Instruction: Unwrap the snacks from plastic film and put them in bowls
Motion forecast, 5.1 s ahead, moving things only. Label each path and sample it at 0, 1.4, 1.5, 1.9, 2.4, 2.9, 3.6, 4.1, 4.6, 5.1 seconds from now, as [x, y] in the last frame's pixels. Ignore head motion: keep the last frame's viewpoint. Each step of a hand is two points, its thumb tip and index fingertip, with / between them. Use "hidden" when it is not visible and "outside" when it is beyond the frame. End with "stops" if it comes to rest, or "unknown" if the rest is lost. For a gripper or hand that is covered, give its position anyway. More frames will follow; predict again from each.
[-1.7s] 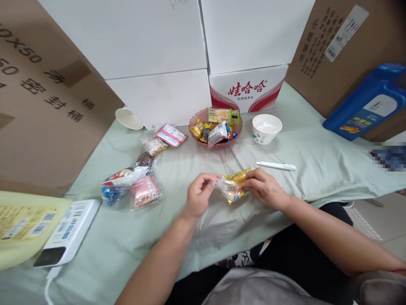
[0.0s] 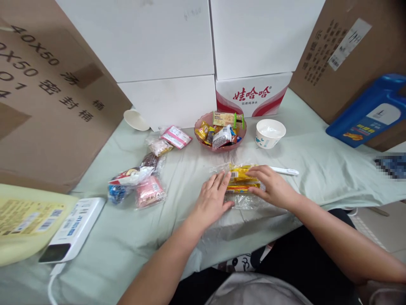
yellow snack packets: [242, 180] [218, 128] stops
clear plastic film: [240, 188] [224, 181] [226, 183] [227, 178] [230, 192] [228, 192] [226, 194] [230, 193] [232, 196] [230, 190]
left hand: [231, 200]/[231, 174] [220, 211]/[219, 187] [218, 208]/[221, 194] [212, 199]/[207, 200] [208, 193]/[207, 185] [199, 183]/[197, 183] [191, 184]/[192, 183] [224, 212]/[218, 181] [209, 218]/[209, 217] [198, 188]/[198, 189]
right hand: [249, 189]/[245, 176] [245, 203]/[239, 180] [249, 206]/[243, 183] [256, 206]/[249, 192] [257, 188]/[256, 184] [260, 181]/[257, 179] [259, 182]/[259, 174] [246, 210]/[242, 179] [265, 211]/[262, 205] [261, 183]/[259, 185]

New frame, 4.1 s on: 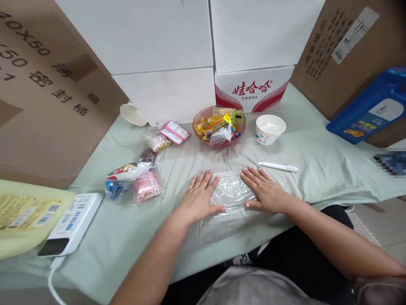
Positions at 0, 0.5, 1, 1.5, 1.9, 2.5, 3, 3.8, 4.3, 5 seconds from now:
clear plastic film: [229, 189] [230, 192] [229, 186] [223, 188] [229, 189] [235, 189] [230, 189] [228, 189] [241, 203] [238, 195]
left hand: [222, 207]/[217, 177] [207, 214]/[208, 212] [196, 184]/[196, 185] [205, 187]/[205, 182] [220, 193]/[219, 187] [233, 195]/[233, 197] [222, 187]/[218, 170] [219, 184]/[221, 179] [239, 204]/[242, 201] [229, 194]/[236, 192]
right hand: [245, 206]/[241, 175] [263, 207]/[260, 201] [260, 179]/[258, 181] [248, 212]/[237, 187] [261, 196]/[257, 197] [256, 202]/[247, 208] [248, 207]/[245, 206] [242, 219]/[232, 207] [246, 212]/[243, 214] [242, 185]/[244, 183]

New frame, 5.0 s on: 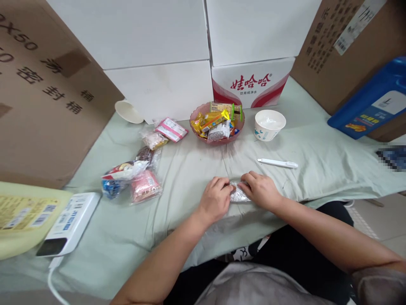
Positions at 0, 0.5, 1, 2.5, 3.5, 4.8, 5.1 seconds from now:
pink snack packets: [171, 130] [171, 130] [171, 130] [171, 130] [231, 185] [223, 190] [227, 187]
clear plastic film: [170, 129] [170, 129] [170, 129] [170, 129] [233, 184] [222, 200] [231, 194]
left hand: [227, 192]/[235, 190] [225, 186]/[226, 178] [226, 188]/[228, 182] [217, 177]/[211, 170] [226, 184]/[222, 171] [204, 190]/[201, 189] [225, 204]/[228, 187]

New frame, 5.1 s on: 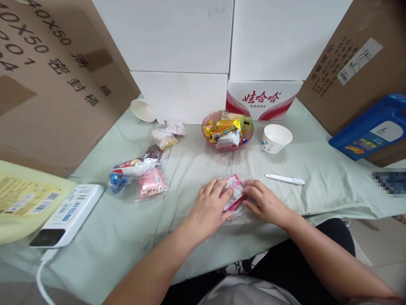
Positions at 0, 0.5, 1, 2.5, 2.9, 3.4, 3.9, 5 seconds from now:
pink snack packets: [233, 193] [232, 205] [235, 199] [245, 125] stops
clear plastic film: [233, 202] [224, 211] [233, 214] [231, 214] [237, 214] [231, 207] [229, 202] [244, 211]
left hand: [230, 210]/[234, 193] [216, 184]/[220, 183] [217, 190]/[221, 186] [213, 181]/[218, 179] [224, 206]/[224, 196] [217, 208]/[213, 191] [208, 188]/[201, 176] [210, 236]/[216, 232]
right hand: [244, 202]/[240, 193] [240, 215]/[233, 195] [243, 207]/[237, 187] [243, 205]/[241, 188] [241, 203]/[246, 178] [244, 193]/[244, 175] [244, 191]/[248, 171] [287, 246]/[277, 211]

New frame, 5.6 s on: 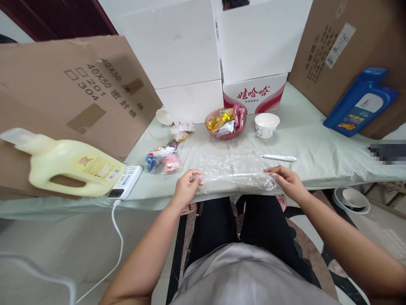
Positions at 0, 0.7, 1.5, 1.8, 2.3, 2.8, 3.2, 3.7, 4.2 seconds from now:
clear plastic film: [233, 175] [233, 167] [229, 164] [231, 165] [230, 170] [230, 167] [231, 164] [232, 173] [231, 177]
left hand: [201, 177]/[201, 174] [205, 164]/[201, 158] [199, 165]/[198, 160] [228, 171]/[228, 159] [205, 186]/[208, 178] [202, 169]/[202, 169] [211, 167]/[209, 159] [233, 185]/[232, 174] [237, 190]/[242, 190]
right hand: [271, 174]/[269, 176] [262, 164]/[261, 157] [261, 165]/[259, 162] [237, 173]/[236, 161] [257, 185]/[252, 180] [260, 165]/[258, 165] [248, 163]/[249, 156] [256, 187]/[251, 178] [246, 203]/[237, 172]

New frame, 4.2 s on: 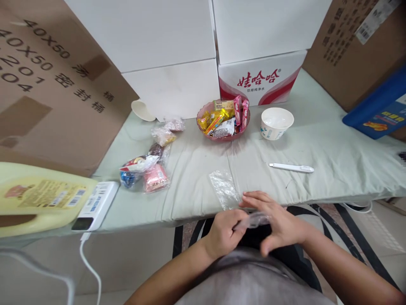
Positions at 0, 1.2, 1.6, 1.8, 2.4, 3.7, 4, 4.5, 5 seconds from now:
clear plastic film: [236, 203] [229, 203] [224, 192] [224, 189] [219, 186] hidden hidden hidden hidden
small film-wrapped yellow snack: [164, 136] [164, 136] [164, 136] [164, 136] [164, 136] [165, 137] [215, 148] [239, 179] [245, 181]
left hand: [245, 223]/[251, 222] [227, 195]/[233, 184] [217, 194]/[223, 174] [215, 192]/[223, 176] [220, 190]/[221, 180] [171, 131]/[168, 130] [207, 143]/[208, 144] [245, 189]/[234, 173] [234, 181]/[240, 177]
right hand: [260, 249]/[244, 198] [237, 215]/[230, 213] [226, 187]/[228, 186] [225, 182]/[228, 182] [227, 195]/[223, 192] [280, 169]/[277, 162] [282, 171]/[278, 165] [257, 181]/[250, 174] [270, 184]/[270, 169]

